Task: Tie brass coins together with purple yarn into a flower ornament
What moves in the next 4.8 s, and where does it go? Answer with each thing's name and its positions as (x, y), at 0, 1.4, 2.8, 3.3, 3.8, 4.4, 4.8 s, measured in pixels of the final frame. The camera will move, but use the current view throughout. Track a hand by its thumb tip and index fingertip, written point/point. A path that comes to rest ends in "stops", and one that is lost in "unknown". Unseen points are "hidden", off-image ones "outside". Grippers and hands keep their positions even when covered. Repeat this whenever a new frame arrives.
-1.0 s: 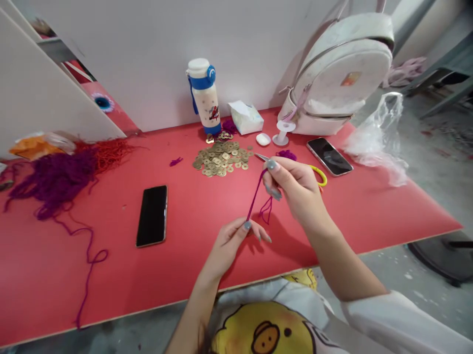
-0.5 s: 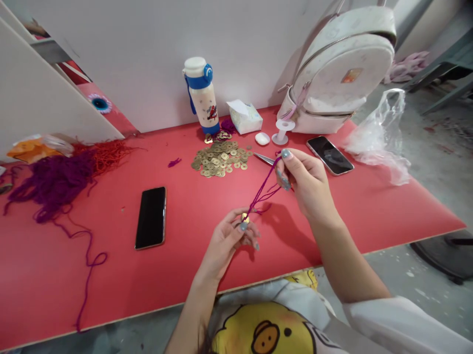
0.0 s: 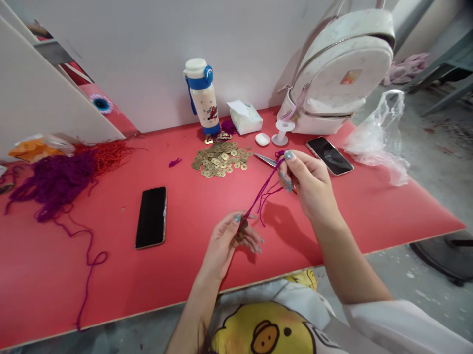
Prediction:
purple yarn strand with tied brass coin: (262, 193) (256, 210) (257, 214) (258, 213) (260, 210) (262, 207) (241, 218)
left hand: (243, 217)/(253, 221) (211, 226)/(216, 224) (225, 227)/(222, 227) (223, 232)/(221, 230) (225, 231)/(222, 229) (227, 234)/(221, 230) (182, 233)/(177, 229)
right hand: (286, 151)/(283, 177) (283, 200)/(289, 218) (236, 234)/(230, 239) (232, 233)/(236, 240) (234, 233)/(233, 235) (236, 229)/(234, 234) (279, 202)/(279, 208)

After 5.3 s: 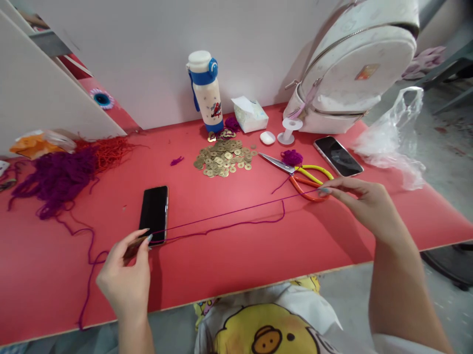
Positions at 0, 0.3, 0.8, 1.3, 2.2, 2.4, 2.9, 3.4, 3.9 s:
purple yarn strand with tied brass coin: (236, 216) (241, 217) (242, 220) (245, 221) (247, 221) (247, 221) (248, 220) (242, 215) (244, 217)
brass coin: hidden hidden hidden hidden hidden (242, 171) (259, 199) (250, 224) (245, 222)
left hand: (146, 238)/(143, 231) (200, 226)/(200, 216) (237, 221)/(241, 220) (233, 225)/(238, 225) (240, 228)/(245, 229) (239, 226)/(244, 227) (239, 224)/(244, 223) (242, 223)/(246, 224) (245, 227)/(248, 226)
right hand: (325, 188)/(321, 190) (281, 199)/(274, 201) (247, 216)/(244, 217) (219, 185)/(212, 160) (238, 169)/(236, 170) (241, 168)/(239, 169) (257, 195)/(260, 196) (252, 216)/(249, 218) (247, 215)/(243, 215)

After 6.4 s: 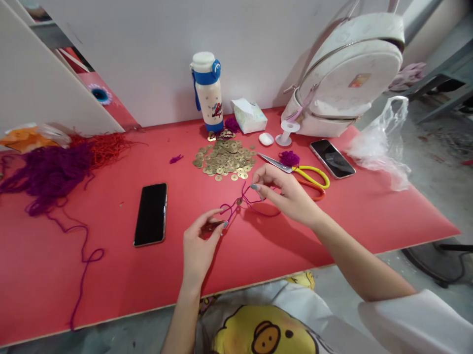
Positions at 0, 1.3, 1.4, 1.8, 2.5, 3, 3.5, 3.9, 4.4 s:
purple yarn strand with tied brass coin: (238, 205) (255, 200) (257, 204) (246, 216) (244, 216) (278, 208) (281, 210) (253, 209) (254, 217)
brass coin: (239, 202) (236, 219) (236, 215) (230, 211) (228, 211) (214, 210) (216, 210) (236, 213) (235, 213)
left hand: (224, 223)/(222, 211) (234, 220)/(236, 217) (233, 218)/(234, 215) (229, 213)/(227, 211) (228, 213)/(225, 210) (214, 213)/(211, 210) (215, 213)/(213, 210) (232, 217)/(231, 211) (232, 215)/(229, 212)
right hand: (255, 186)/(255, 187) (289, 144)/(285, 143) (285, 154)/(279, 148) (246, 226)/(242, 222) (242, 224)/(243, 230) outside/(442, 193) (427, 166)/(415, 160) (259, 196)/(260, 195) (247, 206)/(249, 208)

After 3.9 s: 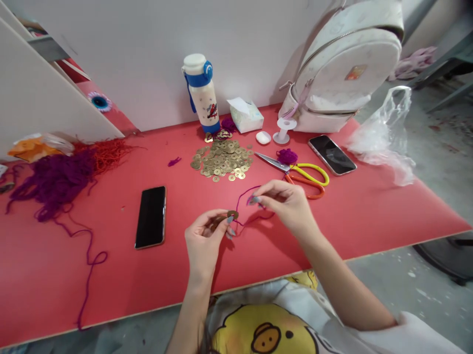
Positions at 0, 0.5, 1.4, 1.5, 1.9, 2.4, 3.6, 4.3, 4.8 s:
purple yarn strand with tied brass coin: (249, 210) (250, 218) (246, 218) (246, 219) (246, 219) (247, 219) (247, 226) (248, 229) (276, 200)
brass coin: (233, 214) (231, 214) (231, 216) (231, 216) (233, 216) (234, 217) (236, 221) (235, 225) (227, 224)
left hand: (229, 218)/(227, 213) (229, 216)/(226, 214) (229, 218)/(225, 217) (229, 218)/(225, 216) (231, 218)/(227, 216) (232, 219)/(227, 217) (234, 222)/(224, 213) (236, 226)/(227, 215) (222, 226)/(216, 218)
right hand: (254, 197)/(256, 196) (243, 207)/(245, 209) (241, 211)/(237, 204) (241, 211)/(237, 211) (240, 208)/(240, 211) (239, 209)/(239, 212) (246, 203)/(246, 209) (240, 218)/(237, 223) unknown

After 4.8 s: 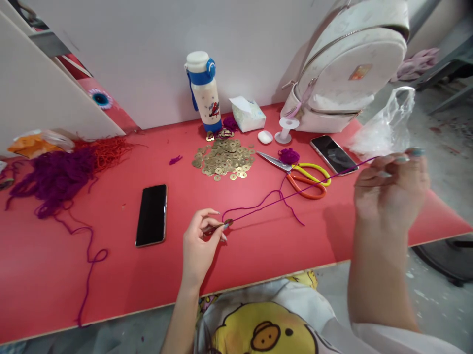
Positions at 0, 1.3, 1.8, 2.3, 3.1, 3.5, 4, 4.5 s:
purple yarn strand with tied brass coin: (277, 200) (246, 212) (242, 218) (247, 214) (255, 206) (253, 215) (251, 217) (249, 216)
brass coin: (228, 223) (240, 220) (244, 229) (249, 239) (235, 216) hidden hidden hidden
left hand: (223, 225)/(217, 216) (235, 228)/(235, 222) (246, 231)/(250, 228) (245, 219)/(259, 228) (243, 217)/(246, 222) (233, 215)/(234, 211) (232, 226)/(232, 228) (222, 225)/(225, 222)

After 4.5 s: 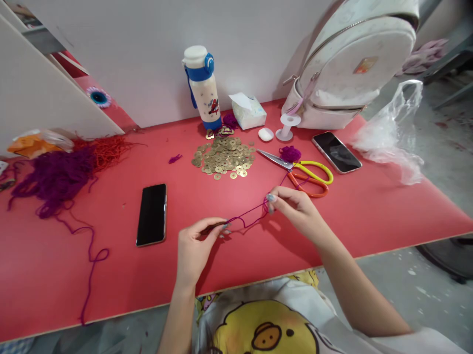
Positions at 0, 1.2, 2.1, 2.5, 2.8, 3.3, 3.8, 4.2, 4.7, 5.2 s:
purple yarn strand with tied brass coin: (249, 215) (240, 220) (242, 219) (241, 219) (243, 222) (243, 222) (241, 223) (241, 224) (242, 227) (239, 222)
brass coin: hidden hidden (243, 174) (245, 199) (243, 204) (242, 205) (243, 204) (242, 204) (240, 213) (237, 224)
left hand: (223, 225)/(225, 221) (230, 225)/(238, 228) (231, 225)/(237, 228) (230, 224)/(236, 226) (231, 222)/(237, 225) (231, 222)/(237, 225) (229, 223)/(235, 227) (230, 225)/(236, 229) (231, 221)/(238, 225) (227, 227)/(232, 229)
right hand: (270, 194)/(274, 211) (244, 208)/(250, 221) (245, 173)/(244, 171) (245, 195)/(242, 199) (244, 201)/(242, 208) (245, 202)/(241, 210) (245, 201)/(241, 209) (245, 201)/(240, 209) (243, 210)/(235, 215) (244, 206)/(248, 207)

